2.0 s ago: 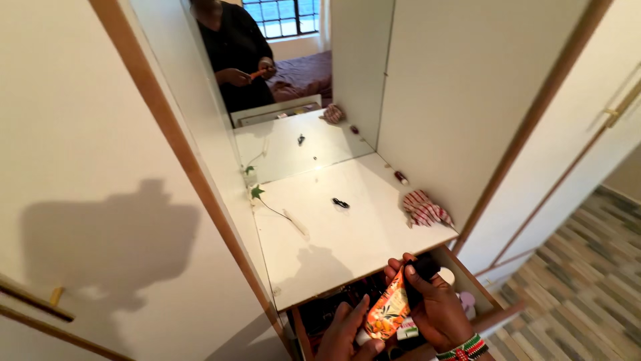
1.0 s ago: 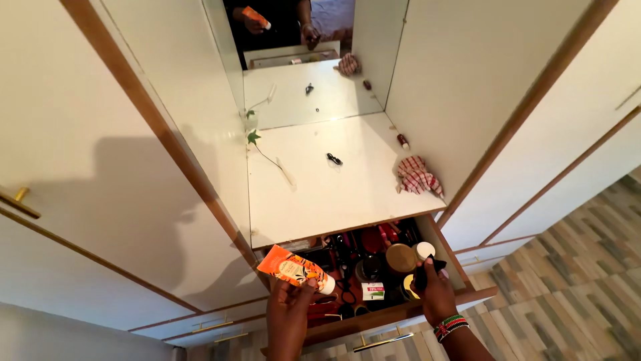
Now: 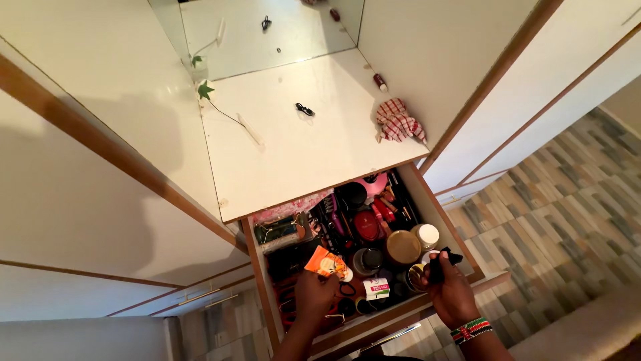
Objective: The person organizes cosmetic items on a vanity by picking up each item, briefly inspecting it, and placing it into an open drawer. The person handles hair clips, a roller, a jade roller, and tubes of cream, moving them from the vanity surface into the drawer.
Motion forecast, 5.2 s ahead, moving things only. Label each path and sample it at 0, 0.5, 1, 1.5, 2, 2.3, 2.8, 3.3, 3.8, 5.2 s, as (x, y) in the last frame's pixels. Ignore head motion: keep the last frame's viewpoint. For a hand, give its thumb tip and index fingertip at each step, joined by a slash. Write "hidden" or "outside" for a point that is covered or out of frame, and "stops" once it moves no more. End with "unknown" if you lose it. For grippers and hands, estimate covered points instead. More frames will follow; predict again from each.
orange cream tube: (330, 265) (345, 278) (352, 285) (358, 289) (357, 286) (355, 274) stops
small black cloth: (441, 266) (441, 268) (444, 267) (443, 267) (443, 267) (442, 267) (433, 271) (436, 273) (438, 265) (425, 208)
left hand: (336, 276)/(329, 283) (343, 277)/(341, 275) (346, 281)/(350, 278) (343, 288)/(352, 274) (356, 292)/(356, 266) (353, 290)/(360, 265) (331, 279)/(338, 258) (339, 285)/(337, 268) (348, 307)/(343, 289) (293, 157)/(273, 139)
right hand: (445, 253)/(432, 259) (445, 255)/(431, 261) (448, 255)/(434, 261) (447, 255)/(433, 261) (446, 255)/(432, 261) (444, 255)/(431, 261) (432, 260)/(421, 261) (425, 271)/(421, 271) (428, 263)/(421, 269) (421, 198)/(414, 201)

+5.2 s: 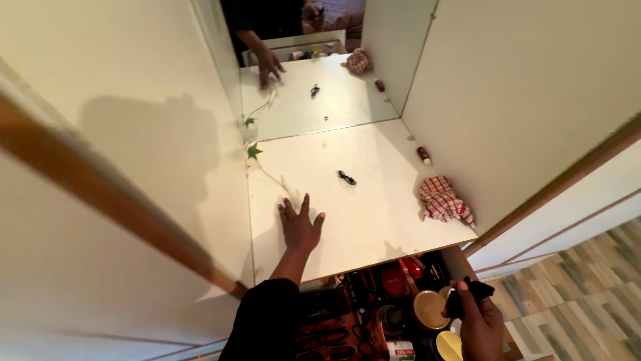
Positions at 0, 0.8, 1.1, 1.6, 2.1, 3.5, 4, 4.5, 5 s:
white candle: (291, 193) (324, 220) (415, 262) (387, 292) (386, 317) (403, 336) (396, 333) (393, 330) (474, 323)
small black cloth: (468, 296) (520, 320) (497, 333) (490, 339) (489, 353) (434, 322) (449, 318) (489, 321) (530, 346)
left hand: (324, 215)/(306, 195) (328, 219)/(324, 208) (397, 278)/(412, 278) (404, 318)/(397, 296) (401, 329)/(396, 321) (415, 341)/(410, 325) (407, 338)/(403, 322) (405, 333)/(403, 320) (484, 341)/(474, 323)
right hand: (463, 284)/(453, 285) (525, 310)/(510, 301) (498, 327)/(494, 309) (493, 334)/(484, 320) (489, 349)/(479, 335) (434, 332)/(430, 317) (458, 323)/(449, 318) (491, 327)/(481, 318) (501, 341)/(496, 325)

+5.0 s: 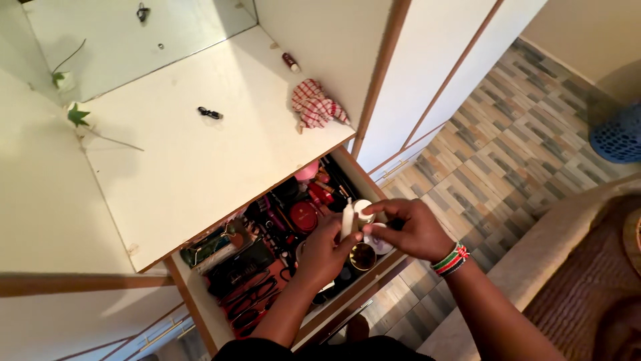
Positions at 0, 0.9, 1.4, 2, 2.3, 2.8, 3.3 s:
white candle: (348, 222) (375, 206) (359, 223) (365, 226) hidden hidden hidden
small black cloth: (395, 223) (396, 201) (368, 224) (373, 225) (381, 224) (364, 218) (327, 204)
left hand: (359, 234)/(354, 220) (339, 234)/(333, 218) (322, 241)/(319, 228) (318, 248)/(315, 235) (308, 253)/(305, 237) (256, 259)/(250, 242) (219, 244)/(210, 229)
right hand: (371, 228)/(369, 215) (380, 213)/(376, 200) (365, 230)/(359, 221) (371, 230)/(364, 219) (373, 230)/(362, 216) (348, 224)/(346, 214) (314, 212)/(310, 201)

